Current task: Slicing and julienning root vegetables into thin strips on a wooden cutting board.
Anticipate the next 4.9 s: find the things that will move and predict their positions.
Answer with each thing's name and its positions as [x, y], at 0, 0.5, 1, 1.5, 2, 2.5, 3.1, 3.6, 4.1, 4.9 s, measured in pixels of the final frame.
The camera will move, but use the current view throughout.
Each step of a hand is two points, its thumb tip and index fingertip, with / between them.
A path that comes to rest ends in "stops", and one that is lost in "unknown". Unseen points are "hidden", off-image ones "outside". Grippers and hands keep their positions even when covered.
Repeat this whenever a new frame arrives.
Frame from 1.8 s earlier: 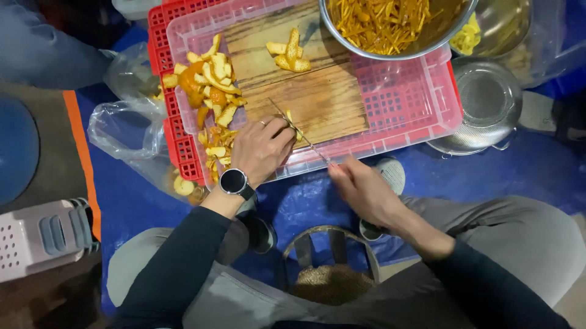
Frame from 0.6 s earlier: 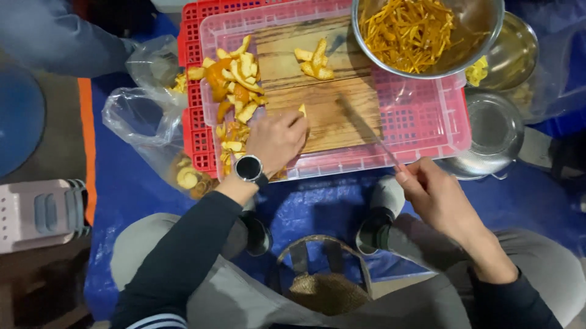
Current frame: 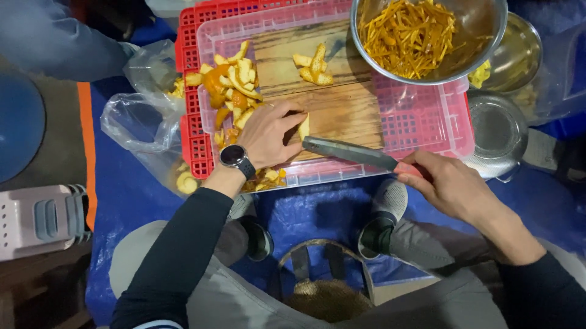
red-handled kitchen knife: [366, 157] [358, 148] [354, 147] [357, 143] [353, 129] [373, 143] [370, 145] [370, 140] stops
yellow-orange peel strip: [304, 127] [304, 128] [304, 129] [304, 131] [303, 127] [301, 120] [317, 113] stops
left hand: [304, 141]/[305, 117] [309, 146]/[305, 117] [306, 148]/[306, 119] [305, 149]/[306, 119] [290, 136]/[285, 135] [292, 139]/[296, 131] [309, 123]/[319, 101] [304, 112]/[320, 106] [299, 113]/[326, 104] [303, 120]/[326, 100]
right hand: [400, 178]/[403, 170] [388, 168]/[396, 159] [387, 166]/[391, 152] [387, 165]/[392, 150] [384, 154]/[389, 142] [403, 165]/[413, 158] [399, 169]/[405, 160] [400, 164]/[406, 156] [398, 166]/[404, 159] [402, 163]/[409, 149]

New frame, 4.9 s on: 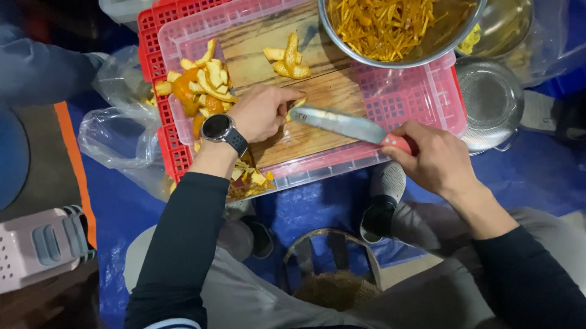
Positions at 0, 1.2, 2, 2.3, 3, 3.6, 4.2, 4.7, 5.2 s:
red-handled kitchen knife: [354, 128] [349, 125] [346, 115] [339, 107] [369, 112] [382, 130] [365, 122] [344, 128] [345, 129]
yellow-orange peel strip: [296, 107] [295, 106] [291, 109] [291, 107] [300, 106] [303, 107] [283, 63] stops
left hand: [282, 118]/[304, 94] [284, 121]/[301, 95] [283, 121]/[298, 97] [282, 122]/[294, 94] [219, 161]/[229, 156] [285, 109]/[288, 110] [211, 64]/[214, 54] [212, 85]/[207, 66] [215, 79]/[214, 75]
right hand: [390, 152]/[396, 135] [382, 149]/[389, 134] [375, 138]/[381, 124] [368, 131]/[376, 122] [395, 137]/[407, 140] [409, 144]/[420, 168] [394, 142]/[402, 168] [373, 146]/[383, 166] [373, 149]/[383, 171]

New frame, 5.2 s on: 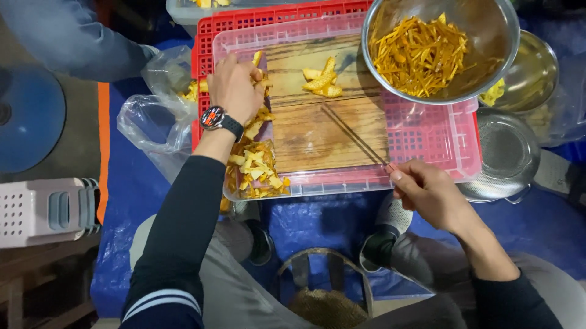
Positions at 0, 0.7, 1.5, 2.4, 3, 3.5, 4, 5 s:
red-handled kitchen knife: [368, 149] [332, 163] [330, 165] [367, 169] [359, 158] [356, 151] [350, 145] [351, 123]
left hand: [256, 85]/[257, 81] [304, 136]/[302, 136] [305, 138]/[300, 136] [308, 145]/[309, 134] [299, 154]/[302, 130] [300, 155]/[299, 122] [301, 156]/[301, 116] [286, 147]/[289, 149]
right hand: [391, 171]/[397, 193] [349, 192]/[349, 208] [345, 189]/[357, 209] [399, 201]/[403, 209] [390, 177]/[394, 162] [387, 167]/[392, 151] [380, 158]/[384, 144] [382, 146]/[387, 132]

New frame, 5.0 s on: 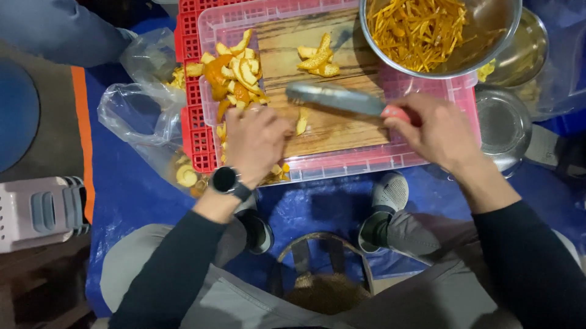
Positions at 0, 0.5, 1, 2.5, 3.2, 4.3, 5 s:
red-handled kitchen knife: [353, 101] [377, 124] [359, 138] [357, 131] [350, 124] [343, 128] [373, 93]
yellow-orange peel strip: [302, 122] [303, 119] [295, 128] [293, 127] [297, 125] [289, 112] [302, 80]
left hand: [286, 130]/[289, 132] [301, 130]/[295, 122] [287, 123]/[300, 122] [304, 140]/[298, 120] [301, 139]/[296, 119] [282, 108]/[283, 108] [294, 128]/[306, 111]
right hand: [385, 124]/[390, 110] [412, 139]/[418, 131] [395, 150]/[398, 138] [391, 145]/[395, 127] [379, 136]/[381, 121] [375, 141]/[377, 126] [407, 121]/[409, 111]

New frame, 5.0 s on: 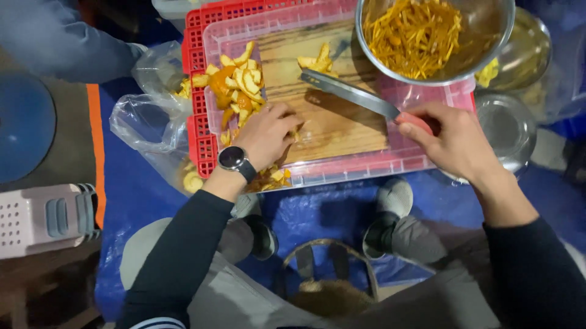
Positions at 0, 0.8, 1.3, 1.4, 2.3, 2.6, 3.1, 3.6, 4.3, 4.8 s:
red-handled kitchen knife: [368, 101] [382, 104] [373, 110] [373, 110] [344, 147] [339, 155] [337, 163] [327, 147] [351, 157] [324, 197]
yellow-orange peel strip: [301, 90] [317, 52] stops
yellow-orange peel strip: hidden hidden hidden hidden [272, 83] [285, 97] [306, 121] [308, 129] [302, 123] [261, 100]
left hand: [293, 135]/[304, 119] [224, 74]/[226, 72] [250, 85]/[245, 72] [249, 80]/[246, 69] [264, 94]/[264, 90] [307, 126]/[308, 121] [307, 135]/[303, 132] [312, 135]/[303, 128] [302, 133]/[297, 116] [255, 101]/[257, 97]
right hand: [401, 127]/[404, 117] [417, 133]/[417, 125] [406, 138]/[409, 126] [405, 137]/[407, 127] [370, 176]/[364, 186] [362, 182]/[353, 191] [353, 186]/[356, 199] [340, 172]/[346, 184] [367, 180]/[368, 197] [339, 217]/[338, 225]

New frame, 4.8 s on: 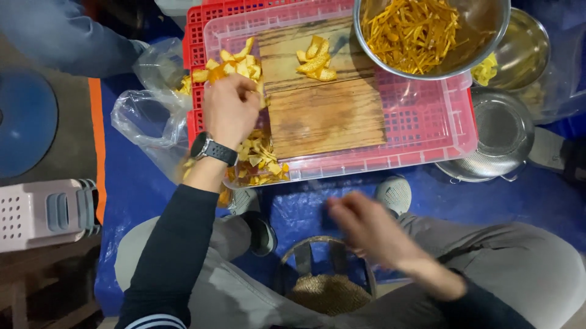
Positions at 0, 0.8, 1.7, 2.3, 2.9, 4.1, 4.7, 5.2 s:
red-handled kitchen knife: [320, 190] [359, 150] [354, 140] [368, 117] [365, 158] [356, 139] stops
yellow-orange peel strip: [259, 94] [304, 121] [304, 128] [301, 126] [307, 130] [303, 119] stops
left hand: [253, 95]/[256, 91] [304, 133]/[309, 120] [305, 140]/[309, 118] [311, 140]/[293, 130] [294, 124]/[303, 124] [299, 137]/[307, 116] [299, 137]/[306, 114] [297, 140]/[301, 118]
right hand: [335, 209]/[334, 218] [390, 173]/[392, 164] [384, 158]/[390, 143] [396, 145]/[405, 135] [398, 178]/[397, 168] [386, 158]/[391, 142] [386, 156]/[391, 143] [385, 156]/[385, 143]

